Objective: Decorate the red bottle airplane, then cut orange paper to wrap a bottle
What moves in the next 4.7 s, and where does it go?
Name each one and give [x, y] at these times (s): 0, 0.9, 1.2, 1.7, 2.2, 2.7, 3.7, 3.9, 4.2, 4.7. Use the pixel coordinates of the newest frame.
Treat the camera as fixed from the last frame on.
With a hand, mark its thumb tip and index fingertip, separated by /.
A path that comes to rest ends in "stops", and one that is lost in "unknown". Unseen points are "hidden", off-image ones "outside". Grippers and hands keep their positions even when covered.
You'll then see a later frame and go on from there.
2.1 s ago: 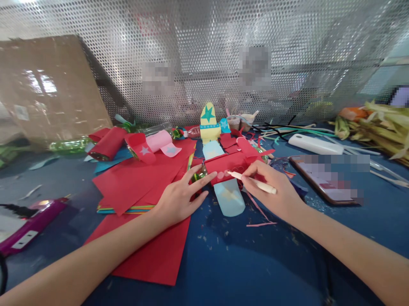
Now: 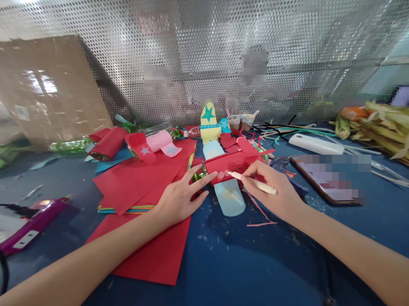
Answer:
white marker pen: [253, 182] [252, 184] [253, 184] [264, 179] [260, 179] stops
right hand: [245, 178]/[249, 184] [245, 179]/[249, 184] [246, 177]/[250, 184] [250, 172]/[259, 178] [248, 176]/[254, 178] [249, 176]/[254, 178] [247, 177]/[253, 179] stops

